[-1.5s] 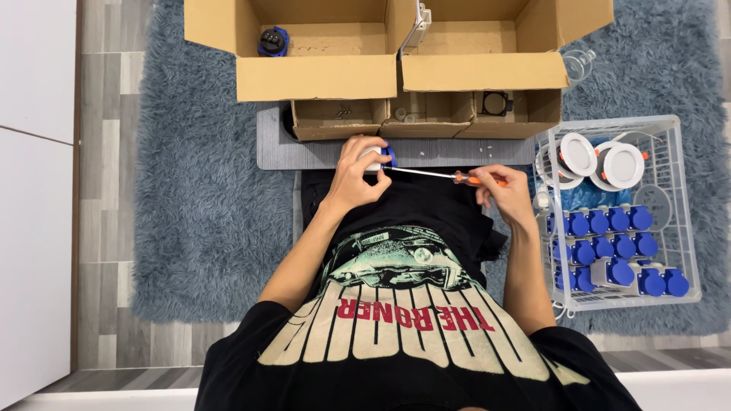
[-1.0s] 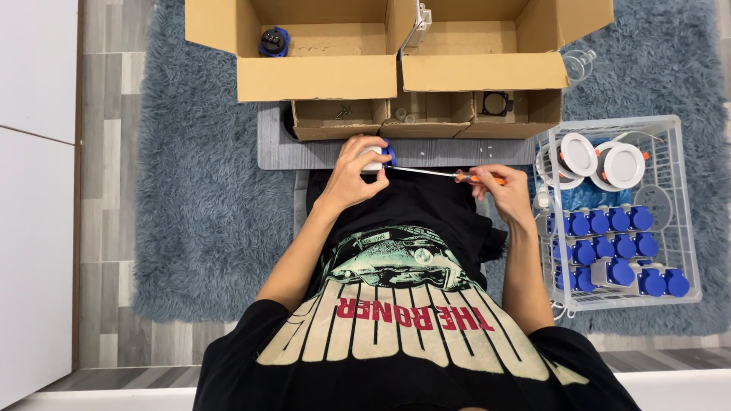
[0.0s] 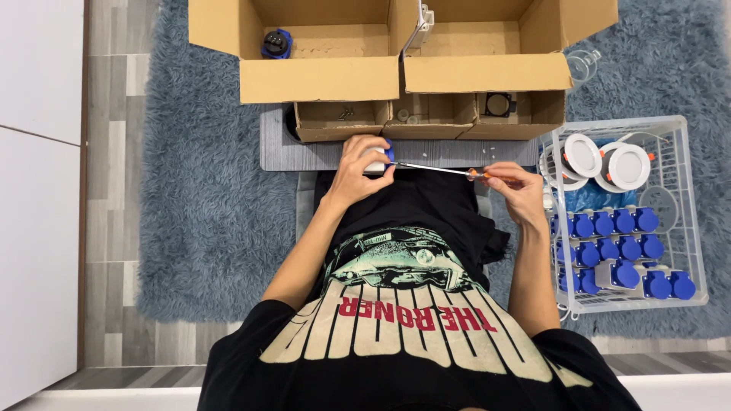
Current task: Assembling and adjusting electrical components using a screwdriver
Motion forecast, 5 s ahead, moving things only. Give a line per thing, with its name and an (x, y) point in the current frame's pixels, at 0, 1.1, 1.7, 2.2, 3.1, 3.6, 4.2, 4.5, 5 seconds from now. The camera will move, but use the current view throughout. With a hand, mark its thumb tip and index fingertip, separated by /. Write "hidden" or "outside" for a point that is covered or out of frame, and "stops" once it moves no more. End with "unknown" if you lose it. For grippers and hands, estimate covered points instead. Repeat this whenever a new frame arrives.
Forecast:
orange-handled screwdriver: (457, 172) (416, 202) (401, 215) (394, 212) (393, 209) (390, 209) (405, 208) stops
blue socket cover with black insert: (389, 154) (392, 158) (392, 158) (393, 159) (378, 163) (376, 162) (396, 200) (394, 197) (372, 186)
black rubber gasket: hidden hidden hidden hidden hidden hidden hidden (409, 191) (538, 108)
left hand: (394, 166)/(389, 162) (346, 132)/(349, 131) (333, 122)/(333, 125) (385, 168)/(387, 156) (380, 182)/(391, 153) (379, 181)/(385, 152) (404, 217)/(400, 193) (404, 212)/(398, 190) (388, 200)/(365, 179)
right hand: (487, 177)/(489, 169) (442, 199)/(441, 190) (422, 217)/(419, 207) (415, 215)/(413, 206) (412, 212)/(410, 203) (409, 212)/(409, 202) (410, 181)/(403, 173) (421, 178)/(416, 176) (555, 110)/(550, 106)

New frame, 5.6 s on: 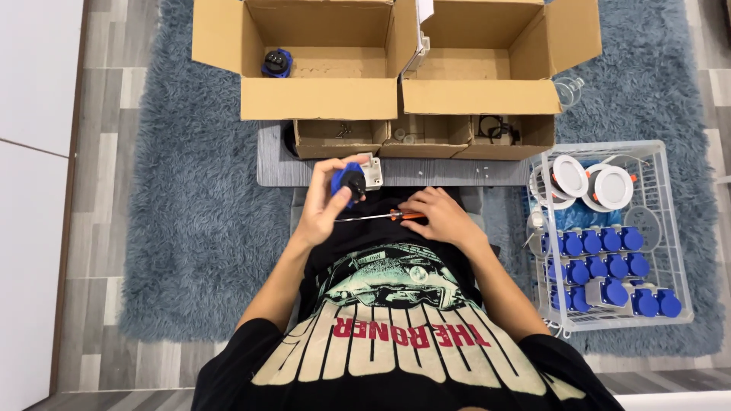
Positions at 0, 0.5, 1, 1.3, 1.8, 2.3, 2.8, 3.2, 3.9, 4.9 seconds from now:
orange-handled screwdriver: (384, 216) (399, 223) (400, 211) (398, 209) (395, 219) (393, 222) (393, 224) (393, 216) (391, 222) (394, 223)
blue socket cover with black insert: (349, 184) (312, 168) (329, 184) (329, 184) (330, 190) (330, 190) (332, 189) (331, 187) (331, 186) (336, 180)
left hand: (347, 188)/(345, 170) (289, 161)/(312, 150) (343, 177)/(346, 172) (344, 177)/(343, 176) (346, 173)/(345, 187) (348, 174)/(342, 189) (350, 173)/(342, 190) (350, 171)/(342, 188) (351, 169)/(343, 187) (358, 162)/(350, 184)
right hand: (404, 223)/(403, 208) (426, 230)/(417, 224) (421, 222)/(418, 212) (423, 222)/(420, 210) (421, 221)/(412, 228) (416, 226)/(403, 233) (415, 231)/(403, 233) (408, 235)/(407, 220) (412, 234)/(402, 235) (416, 233)/(401, 238)

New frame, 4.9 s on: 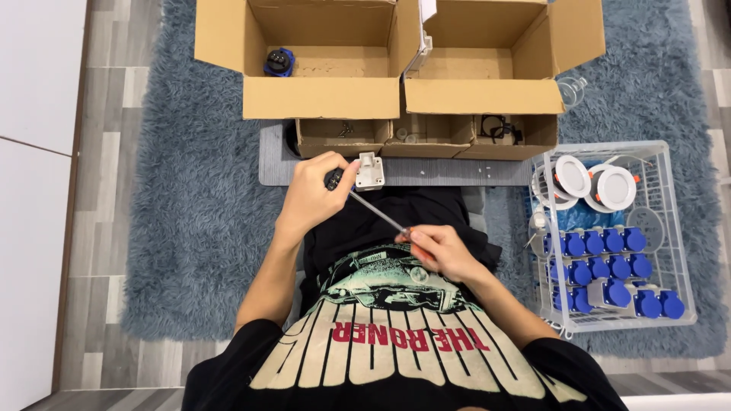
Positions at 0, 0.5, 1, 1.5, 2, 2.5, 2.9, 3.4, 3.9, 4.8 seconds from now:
orange-handled screwdriver: (393, 223) (391, 223) (389, 220) (389, 221) (386, 220) (386, 217) (385, 218) (382, 222) (383, 223) (387, 209)
blue socket cover with black insert: (335, 179) (334, 177) (329, 176) (328, 175) (328, 176) (329, 173) (328, 175) (326, 176) (326, 178) (313, 174)
left hand: (357, 161)/(349, 183) (357, 159)/(346, 180) (351, 159)/(344, 177) (348, 159)/(340, 175) (342, 158)/(338, 178) (340, 155)/(338, 177) (339, 154)/(337, 177) (337, 154)/(337, 176) (337, 158)/(336, 179) (342, 183)/(324, 161)
right hand: (416, 231)/(401, 237) (412, 230)/(396, 241) (411, 230)/(398, 230) (407, 236)/(399, 228) (402, 237)/(397, 224) (403, 232)/(402, 219) (400, 235)/(399, 220) (405, 234)/(393, 238) (402, 237)/(390, 237) (409, 222)/(407, 208)

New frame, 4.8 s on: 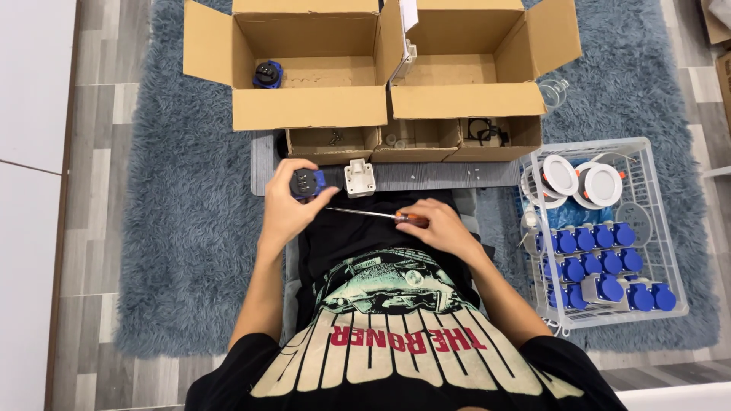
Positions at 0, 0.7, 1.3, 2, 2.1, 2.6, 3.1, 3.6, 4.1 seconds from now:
orange-handled screwdriver: (380, 216) (406, 221) stops
blue socket cover with black insert: (306, 183) (374, 217) (380, 225) (379, 229) (379, 224) (374, 211) (380, 214) stops
left hand: (335, 191)/(316, 170) (378, 202)/(391, 201) (369, 202)/(387, 218) (373, 213)/(390, 211) (376, 213)/(390, 207) (387, 226)/(381, 189) (380, 234)/(381, 199) (381, 227)/(376, 194) (381, 225)/(379, 194)
right hand: (402, 228)/(400, 215) (368, 235)/(374, 194) (373, 243)/(382, 204) (369, 241)/(379, 210) (370, 233)/(381, 205) (388, 221)/(392, 190) (382, 227)/(382, 202) (385, 225)/(386, 194) (387, 223)/(385, 203)

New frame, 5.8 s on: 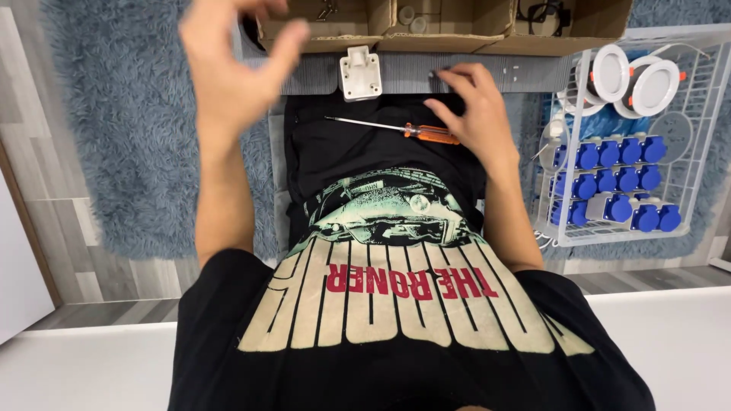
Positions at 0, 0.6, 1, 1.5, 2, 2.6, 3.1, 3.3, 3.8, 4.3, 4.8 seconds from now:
white socket base: (360, 75) (389, 72) (402, 82) (405, 75) (404, 75) (406, 73) (406, 73) (407, 72) (406, 74) (408, 73) (404, 82)
left hand: (308, 42)/(299, 13) (391, 101)/(372, 47) (411, 106)/(397, 52) (413, 100)/(400, 50) (417, 98)/(402, 50) (419, 96)/(402, 46) (421, 96)/(403, 47) (421, 97)/(403, 47) (421, 97)/(403, 47) (421, 97)/(403, 49) (416, 104)/(398, 56)
right hand: (431, 102)/(440, 74) (429, 90)/(431, 87) (402, 84)/(399, 75) (400, 84)/(398, 75) (398, 81)/(393, 77) (399, 80)/(393, 77) (403, 79)/(396, 77) (403, 80)/(396, 78) (401, 81)/(395, 79) (402, 82)/(396, 79) (407, 84)/(403, 74)

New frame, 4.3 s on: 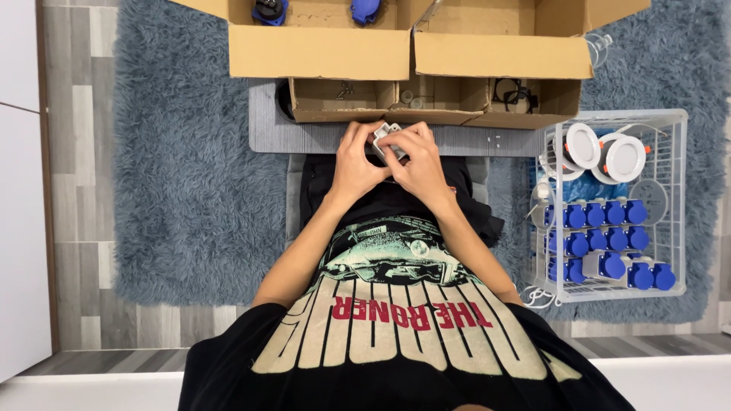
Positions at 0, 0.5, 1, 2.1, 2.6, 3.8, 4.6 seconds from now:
left hand: (401, 160)/(383, 125) (397, 165)/(381, 130) (393, 164)/(380, 130) (397, 161)/(381, 124) (399, 162)/(380, 124) (397, 173)/(383, 143) (399, 165)/(389, 134)
right hand: (384, 148)/(379, 146) (388, 150)/(384, 142) (380, 149)/(375, 144) (381, 145)/(375, 145) (389, 143)/(383, 143) (402, 150)/(401, 141) (390, 143)/(384, 142)

